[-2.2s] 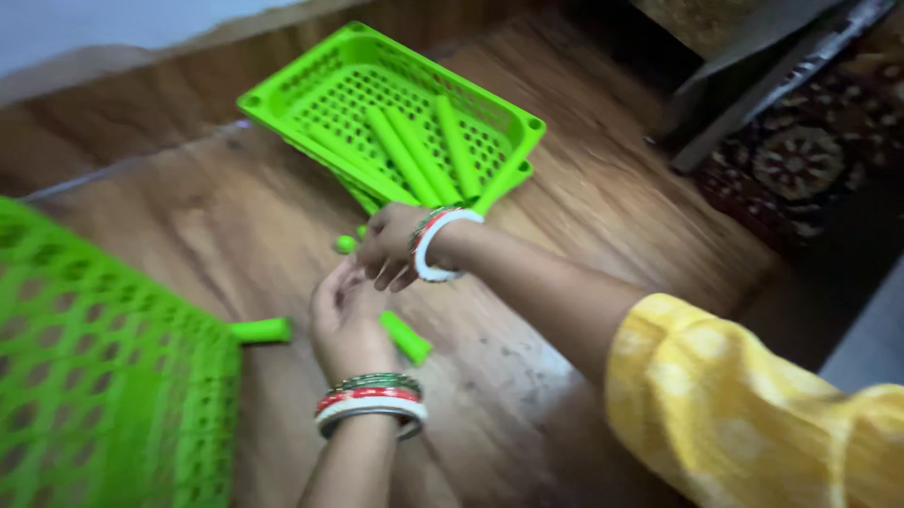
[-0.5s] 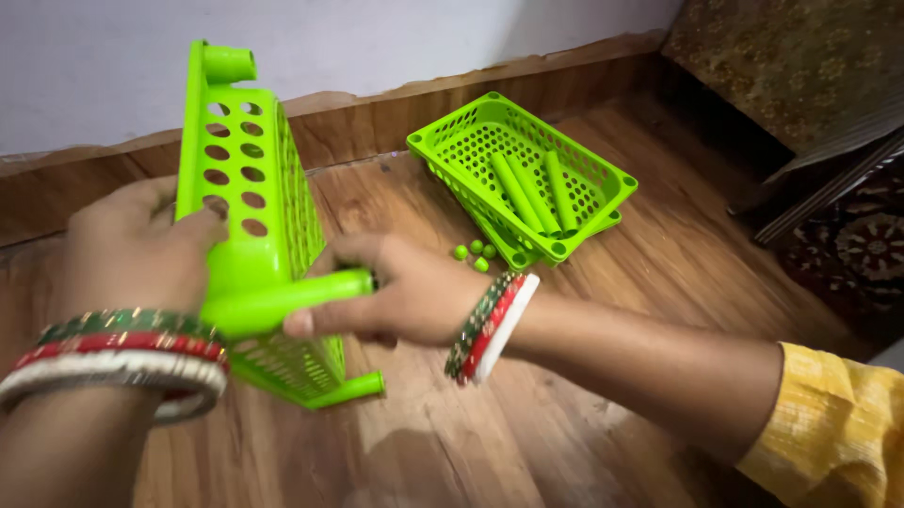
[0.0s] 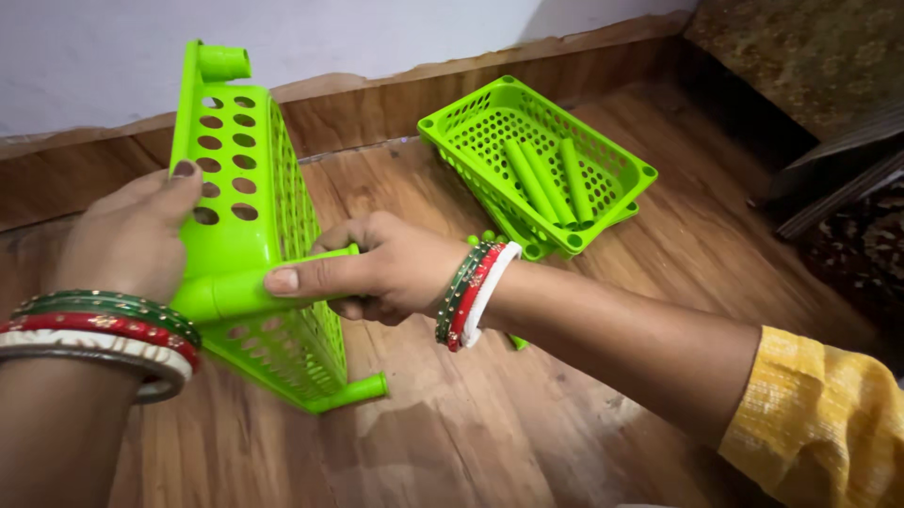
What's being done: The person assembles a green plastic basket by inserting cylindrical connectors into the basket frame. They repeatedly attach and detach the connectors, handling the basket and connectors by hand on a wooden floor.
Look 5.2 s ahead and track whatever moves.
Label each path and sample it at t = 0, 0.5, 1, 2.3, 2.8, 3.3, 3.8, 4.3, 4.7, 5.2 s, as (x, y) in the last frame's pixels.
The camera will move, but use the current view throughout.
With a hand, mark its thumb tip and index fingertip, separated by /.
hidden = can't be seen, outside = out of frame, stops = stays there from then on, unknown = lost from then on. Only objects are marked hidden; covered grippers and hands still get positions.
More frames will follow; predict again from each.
left hand: (191, 167)/(216, 178) (195, 171)/(228, 177) (202, 174)/(230, 176) (203, 179)/(229, 179) (197, 176)/(228, 178) (198, 177)/(226, 178) (204, 173)/(237, 184) (197, 179)/(228, 184) (197, 180)/(226, 186) (198, 180)/(220, 189)
right hand: (281, 282)/(309, 304) (309, 321)/(290, 250) (303, 285)/(328, 307) (326, 306)/(333, 243) (325, 300)/(323, 275) (326, 252)/(331, 286) (324, 263)/(319, 276) (313, 309)/(322, 254) (310, 277)/(313, 290) (320, 329)/(307, 259)

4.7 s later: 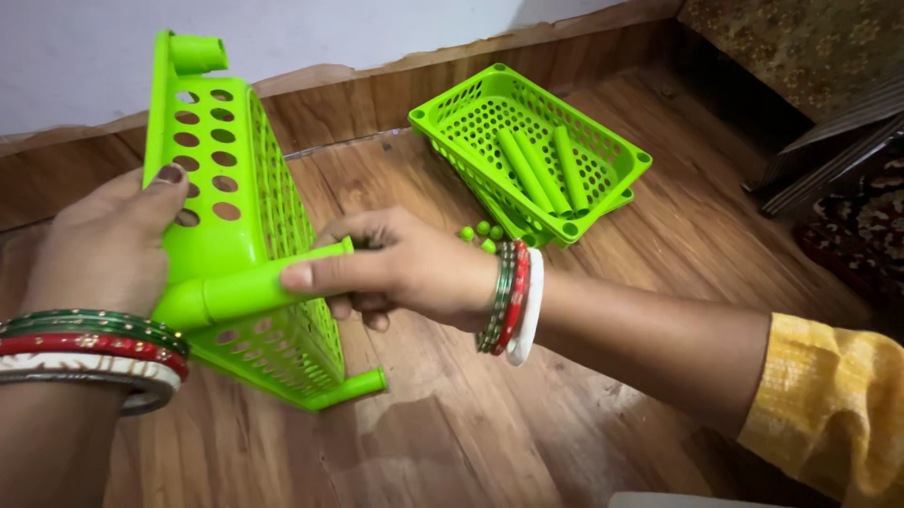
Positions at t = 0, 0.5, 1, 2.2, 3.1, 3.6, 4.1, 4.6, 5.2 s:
green perforated plastic basket: (243, 230) (238, 231) (236, 230) (234, 226) (234, 224) (228, 223) (228, 227) (326, 295) (326, 295)
short green cylindrical connector: (278, 284) (279, 288) (276, 285) (273, 283) (298, 275) (335, 261) (358, 246) (398, 234) (487, 225)
left hand: (173, 176)/(206, 181) (174, 176)/(200, 184) (170, 171)/(202, 179) (165, 171)/(198, 173) (170, 171)/(199, 174) (142, 147)/(136, 132) (176, 121)/(190, 70) (402, 180)/(311, 105) (447, 228)/(387, 206)
right hand: (294, 278)/(300, 289) (307, 331)/(292, 258) (299, 315)/(301, 258) (297, 261)/(306, 272) (324, 293)/(319, 253) (361, 290)/(350, 237) (389, 267)/(376, 232) (429, 246)/(417, 222) (500, 240)/(507, 215)

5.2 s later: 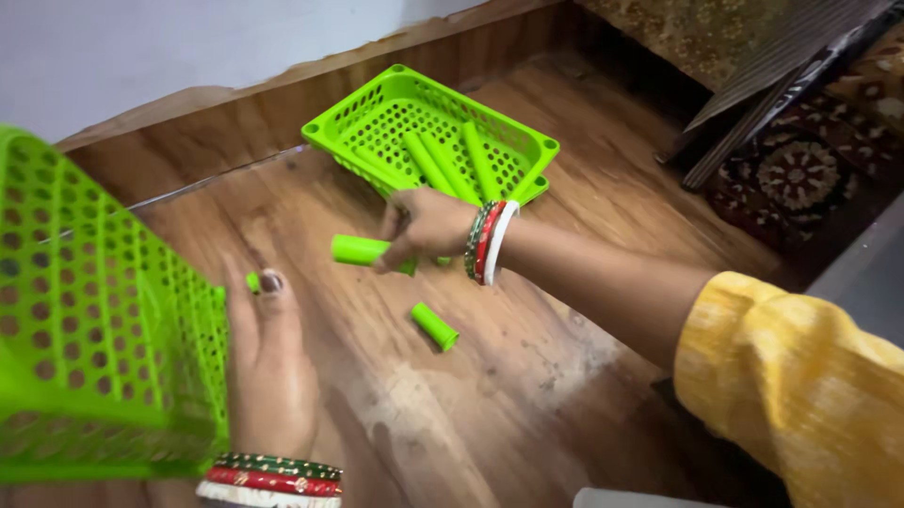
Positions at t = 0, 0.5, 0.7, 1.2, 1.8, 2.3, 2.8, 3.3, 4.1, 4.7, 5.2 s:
green perforated plastic basket: (99, 325) (99, 325) (99, 325) (99, 325) (99, 325) (99, 325) (99, 325) (99, 325) (99, 325) outside outside
short green cylindrical connector: (371, 254) (443, 279) (444, 283) (448, 296) (447, 309) (455, 307) (452, 308) (447, 313) stops
left hand: (271, 284)/(226, 259) (387, 290)/(355, 286) (395, 289)/(363, 291) (405, 330)/(380, 328) (429, 330)/(420, 320) (434, 333)/(419, 330) (423, 327)/(422, 328) (382, 328)/(380, 330) (311, 346)/(248, 274) outside (102, 428)/(105, 380)
right hand: (383, 270)/(395, 239) (444, 298)/(458, 282) (448, 302)/(456, 283) (454, 311)/(463, 300) (456, 318)/(465, 307) (451, 316)/(461, 306) (453, 309)/(462, 303) (431, 305)/(425, 279) (233, 301)/(227, 268) outside (17, 407)/outside

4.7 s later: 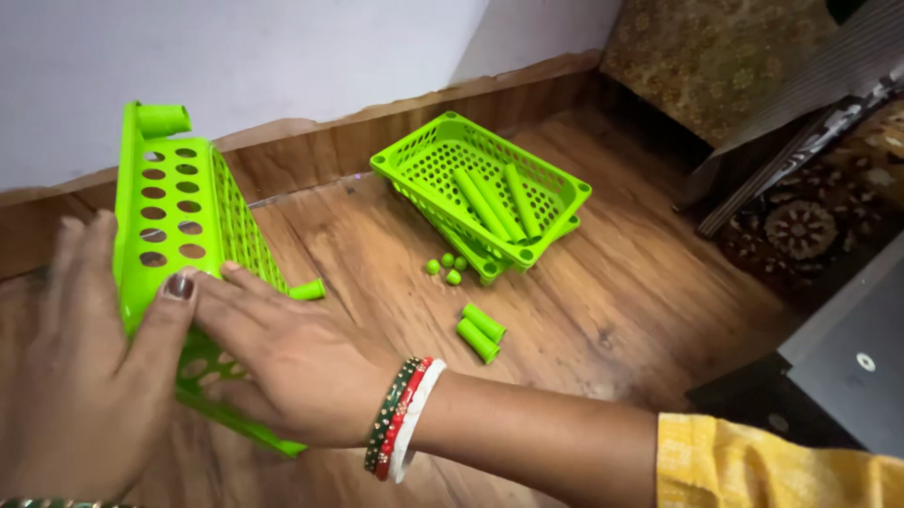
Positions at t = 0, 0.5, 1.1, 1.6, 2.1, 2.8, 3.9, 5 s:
green perforated plastic basket: (198, 268) (195, 265) (225, 297) (243, 295) (237, 276) (247, 285) stops
short green cylindrical connector: (317, 446) (317, 446) (317, 446) (317, 446) (317, 446) (253, 394) (266, 388) (262, 389)
left hand: (172, 281)/(92, 215) (231, 391)/(226, 354) (175, 236)/(178, 225) (227, 336)/(219, 300) (203, 365)/(203, 337) (205, 306)/(196, 289) (197, 335)/(209, 315) (199, 330)/(207, 310)
right hand: (210, 397)/(188, 293) (231, 347)/(184, 277) (241, 390)/(255, 258) (241, 328)/(266, 218) (227, 299)/(258, 207) (219, 380)/(258, 387) (234, 387)/(247, 384) (254, 402)/(254, 403)

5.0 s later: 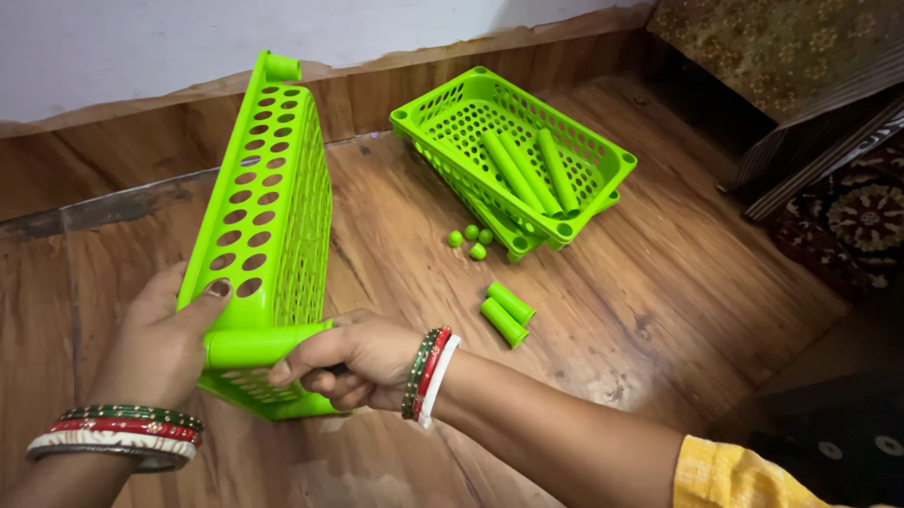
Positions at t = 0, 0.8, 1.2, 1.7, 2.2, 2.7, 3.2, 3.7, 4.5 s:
short green cylindrical connector: (275, 346) (277, 344) (274, 345) (273, 346) (269, 345) (247, 356) stops
right hand: (286, 370)/(285, 371) (275, 333)/(284, 379) (269, 348)/(272, 377) (273, 366)/(283, 373) (289, 386)/(296, 337) (288, 397)/(285, 330) (304, 314)/(308, 377) (300, 331)/(309, 360) (301, 375)/(306, 331)

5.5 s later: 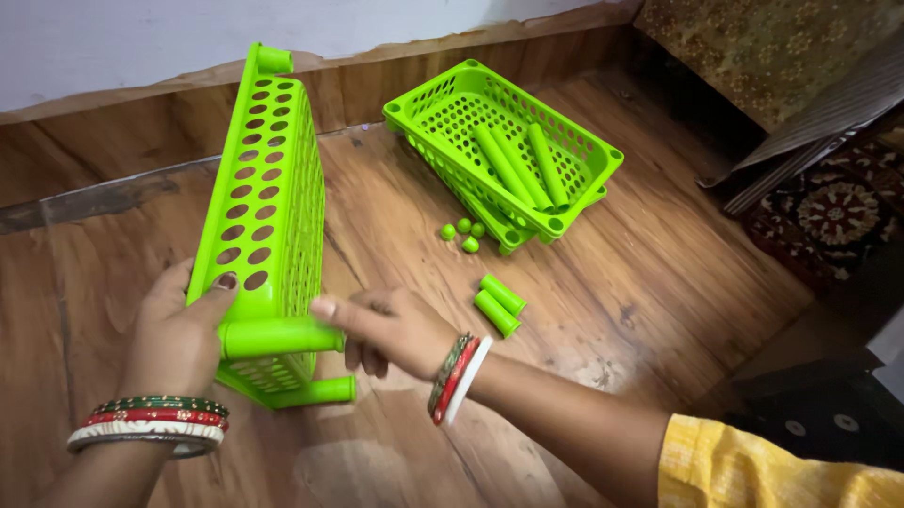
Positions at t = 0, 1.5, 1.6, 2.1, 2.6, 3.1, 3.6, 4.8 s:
right hand: (323, 307)/(339, 344) (337, 339)/(323, 318) (339, 345)/(322, 315) (343, 285)/(328, 345) (325, 323)/(325, 345) (326, 362)/(317, 310) (338, 299)/(340, 361) (327, 375)/(335, 301)

